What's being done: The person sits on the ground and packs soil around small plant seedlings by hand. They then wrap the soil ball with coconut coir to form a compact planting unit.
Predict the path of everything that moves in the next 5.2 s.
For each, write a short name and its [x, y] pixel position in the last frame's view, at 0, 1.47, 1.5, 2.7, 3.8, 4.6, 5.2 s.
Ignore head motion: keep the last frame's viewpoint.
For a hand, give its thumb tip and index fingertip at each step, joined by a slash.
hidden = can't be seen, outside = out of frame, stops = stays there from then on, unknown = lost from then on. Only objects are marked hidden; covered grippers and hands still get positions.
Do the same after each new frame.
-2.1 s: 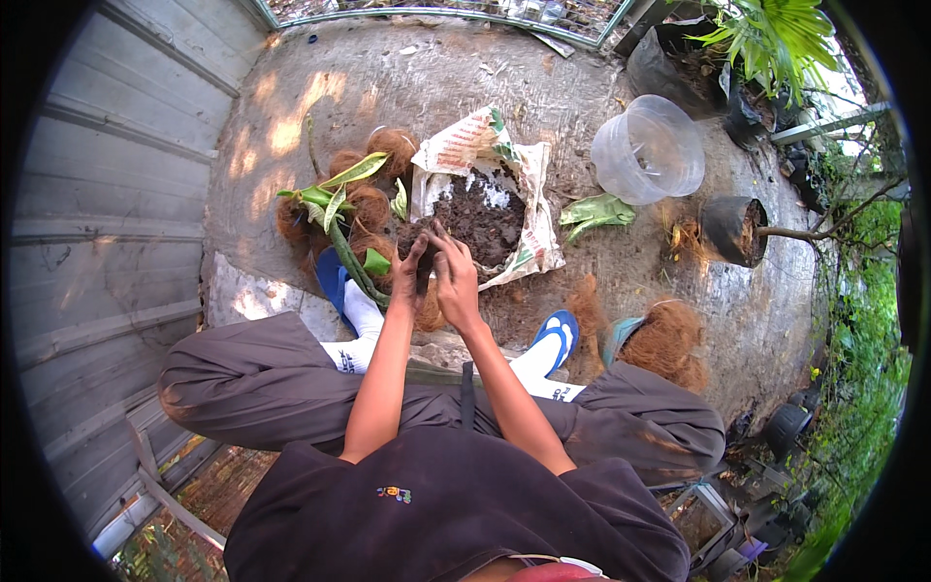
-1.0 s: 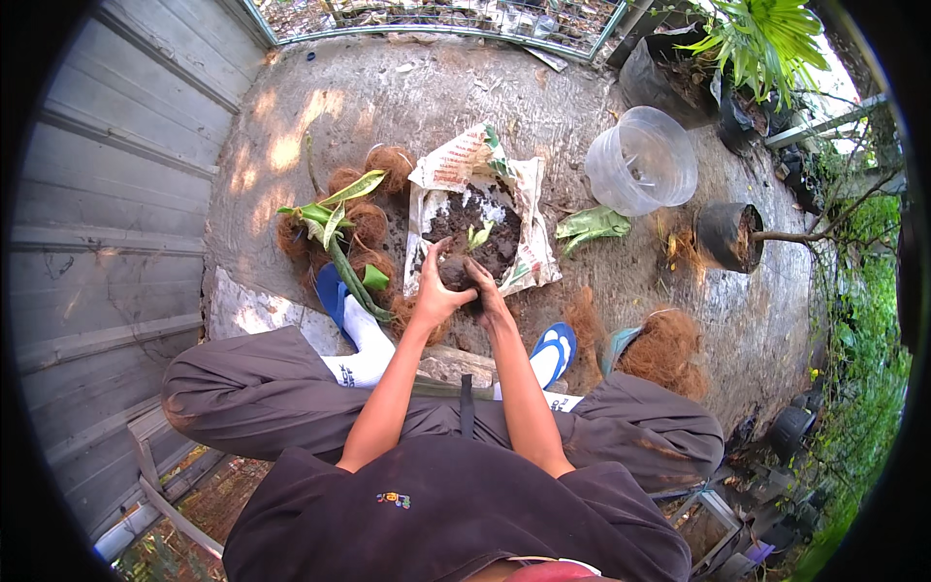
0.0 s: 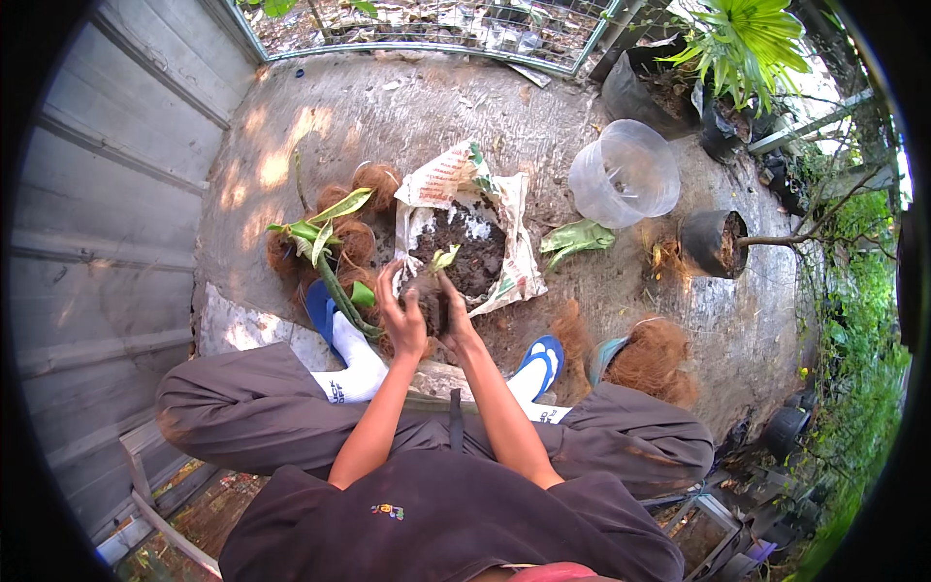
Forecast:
seedling with soil ball: [428, 291] [460, 299] [460, 296] [460, 288] [444, 278] [460, 281] [476, 283]
left hand: [412, 284]/[398, 265] [479, 312]/[450, 275] [480, 311]/[451, 275] [476, 303]/[452, 269] [443, 264]/[437, 251] [472, 281]/[454, 264] [487, 294]/[470, 276]
right hand: [439, 276]/[416, 279] [471, 280]/[450, 276] [471, 280]/[451, 275] [471, 273]/[459, 270] [452, 269]/[445, 265] [475, 271]/[456, 262] [493, 272]/[472, 264]

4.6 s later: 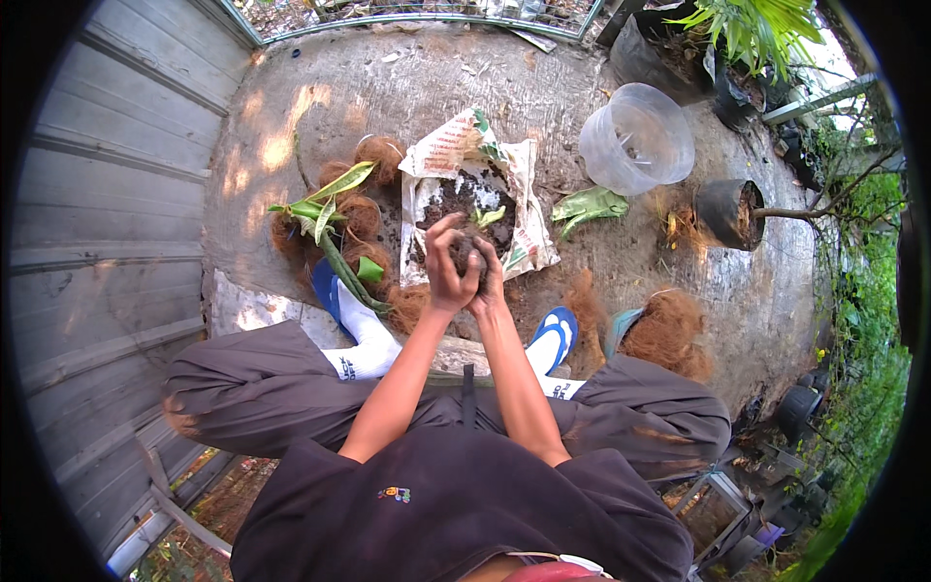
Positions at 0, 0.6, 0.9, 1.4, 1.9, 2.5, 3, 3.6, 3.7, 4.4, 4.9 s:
seedling with soil ball: [465, 252] [482, 253] [482, 252] [463, 271] [425, 270] [408, 261] [409, 265] [420, 261] stops
left hand: [477, 251]/[459, 234] [494, 264]/[475, 246] [494, 261]/[476, 247] [439, 257]/[434, 254] [410, 249]/[422, 245] [388, 245]/[411, 230] [390, 247]/[410, 235] [406, 247]/[424, 236] [404, 247]/[423, 237] [406, 247]/[425, 238] [395, 247]/[418, 237]
right hand: [481, 241]/[461, 232] [500, 241]/[479, 234] [500, 240]/[480, 233] [474, 237]/[465, 244] [494, 217]/[500, 215] [478, 261]/[494, 237] [490, 260]/[505, 252] [438, 250]/[442, 229] [426, 261]/[431, 237] [443, 244]/[435, 227] [437, 241]/[433, 228]

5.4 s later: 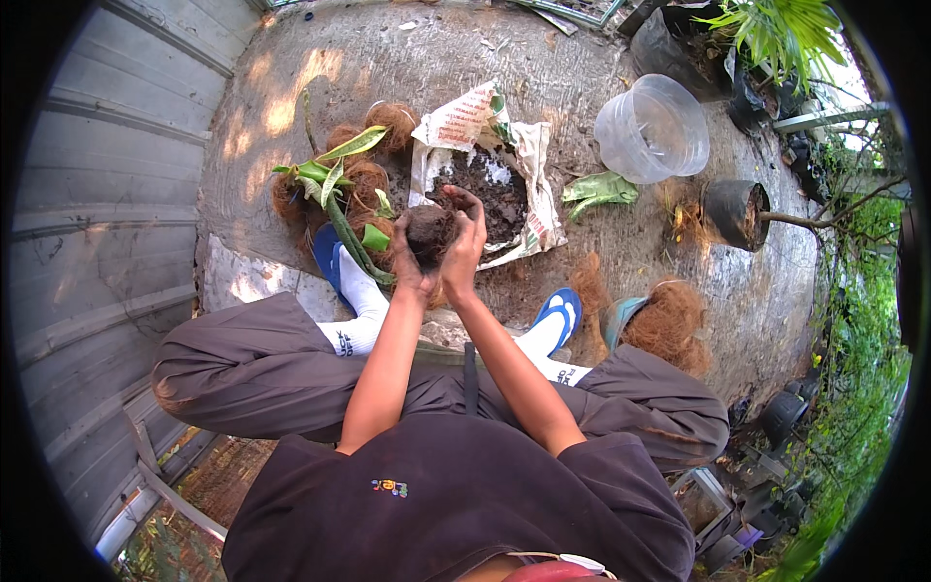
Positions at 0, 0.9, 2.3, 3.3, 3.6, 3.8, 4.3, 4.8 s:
seedling with soil ball: [428, 233] [426, 236] [451, 241] [435, 248] [446, 246] [463, 245] [468, 246] [462, 255]
left hand: [405, 214]/[428, 208] [392, 219]/[429, 204] [455, 240]/[463, 226] [458, 243]/[420, 233] [471, 247]/[439, 230] [483, 253]/[454, 223] [479, 253]/[463, 231] [461, 245]/[448, 237]
right hand: [463, 212]/[453, 192] [500, 192]/[482, 180] [490, 212]/[472, 207] [470, 236]/[449, 235] [476, 240]/[457, 235] [487, 238]/[475, 232] [490, 234]/[470, 230] [483, 238]/[456, 234]

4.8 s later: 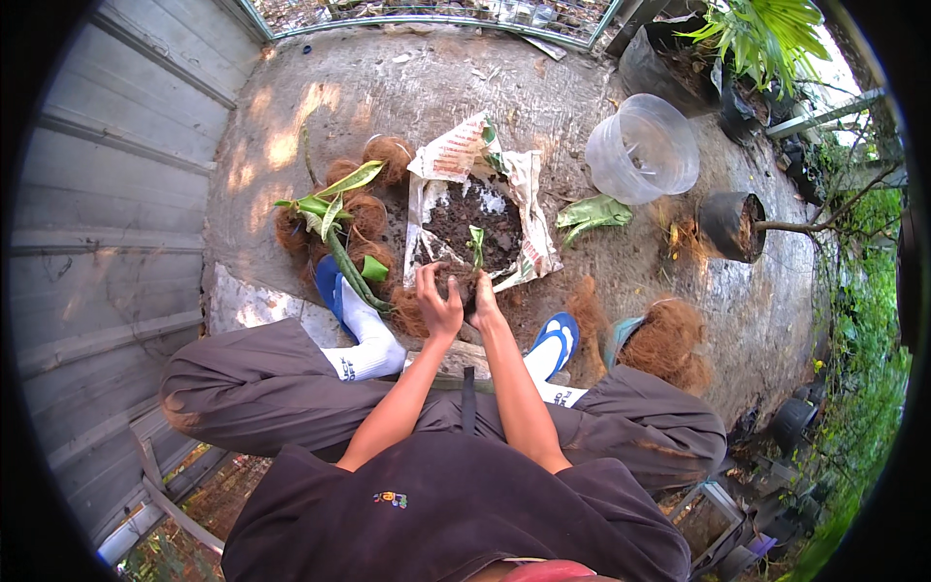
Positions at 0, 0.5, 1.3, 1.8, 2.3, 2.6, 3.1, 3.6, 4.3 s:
seedling with soil ball: [458, 284] [457, 286] [444, 290] [445, 286] [433, 282] [432, 281] [434, 282] [436, 273] [436, 272]
left hand: [456, 274]/[443, 266] [452, 287]/[445, 279] [422, 281]/[454, 270] [416, 270]/[442, 264] [405, 271]/[435, 260] [402, 273]/[433, 261] [409, 270]/[436, 260] [417, 256]/[444, 247] [418, 248]/[438, 243]
right hand: [479, 266]/[453, 264] [478, 270]/[458, 267] [438, 278]/[454, 275] [488, 238]/[480, 236] [471, 258]/[479, 248] [501, 234]/[509, 229] [480, 241]/[493, 233] [492, 228]/[485, 225] [448, 260]/[451, 243]

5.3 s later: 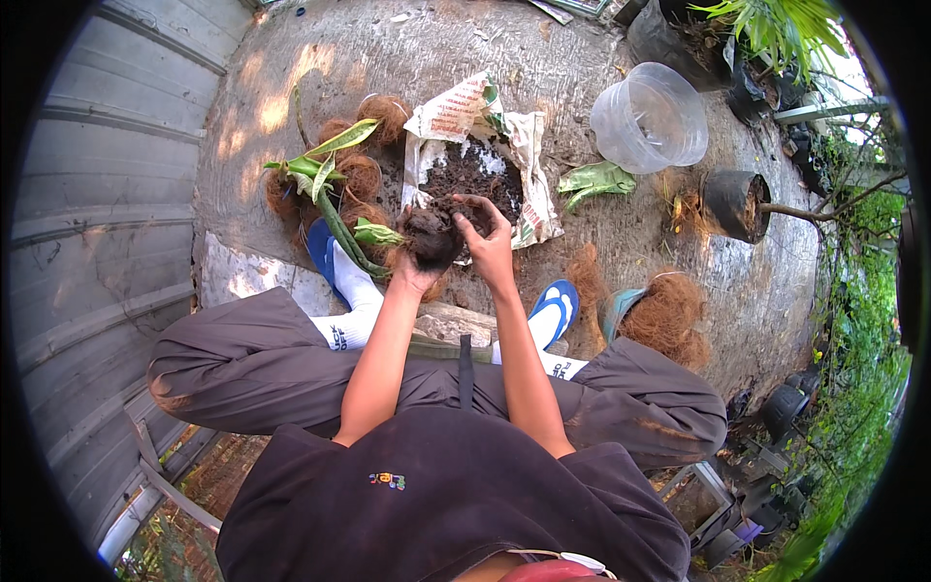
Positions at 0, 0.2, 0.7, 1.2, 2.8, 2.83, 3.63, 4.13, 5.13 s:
seedling with soil ball: [431, 237] [427, 236] [430, 236] [453, 235] [461, 282] [461, 283] [453, 262] [473, 271] [460, 253]
left hand: [403, 205]/[443, 198] [401, 205]/[440, 199] [403, 204]/[440, 195] [442, 219]/[432, 217] [481, 281]/[468, 262] [482, 280]/[469, 262] [465, 251]/[459, 241] [485, 260]/[480, 257] [468, 239]/[460, 232]
right hand: [456, 214]/[460, 198] [459, 215]/[463, 204] [461, 211]/[463, 193] [484, 211]/[456, 205] [468, 233]/[444, 251] [468, 234]/[446, 249] [471, 224]/[451, 235] [470, 240]/[459, 242] [469, 238]/[457, 233]

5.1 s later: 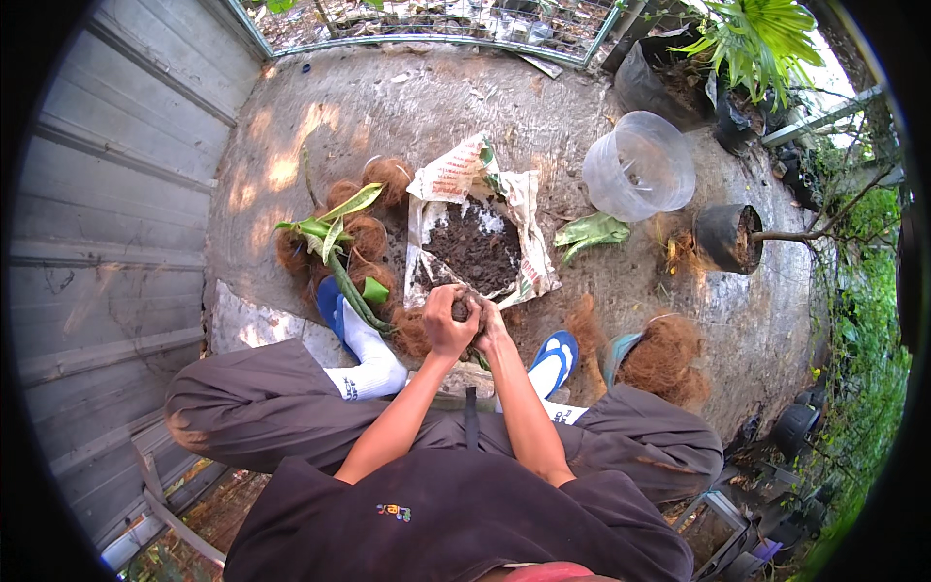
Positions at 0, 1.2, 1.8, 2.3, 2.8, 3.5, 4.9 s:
seedling with soil ball: [461, 310] [443, 304] [439, 292] [437, 289] [446, 282] [485, 281] [472, 289]
left hand: [468, 297]/[460, 290] [419, 284]/[423, 287] [421, 278]/[447, 269] [421, 273]/[440, 263] [415, 262]/[445, 259] [495, 269]/[467, 245] [474, 282]/[463, 282]
right hand: [470, 294]/[458, 290] [444, 301]/[446, 293] [461, 287]/[466, 280] [440, 294]/[441, 277] [436, 293]/[444, 266] [513, 265]/[486, 251] [500, 263]/[474, 263]

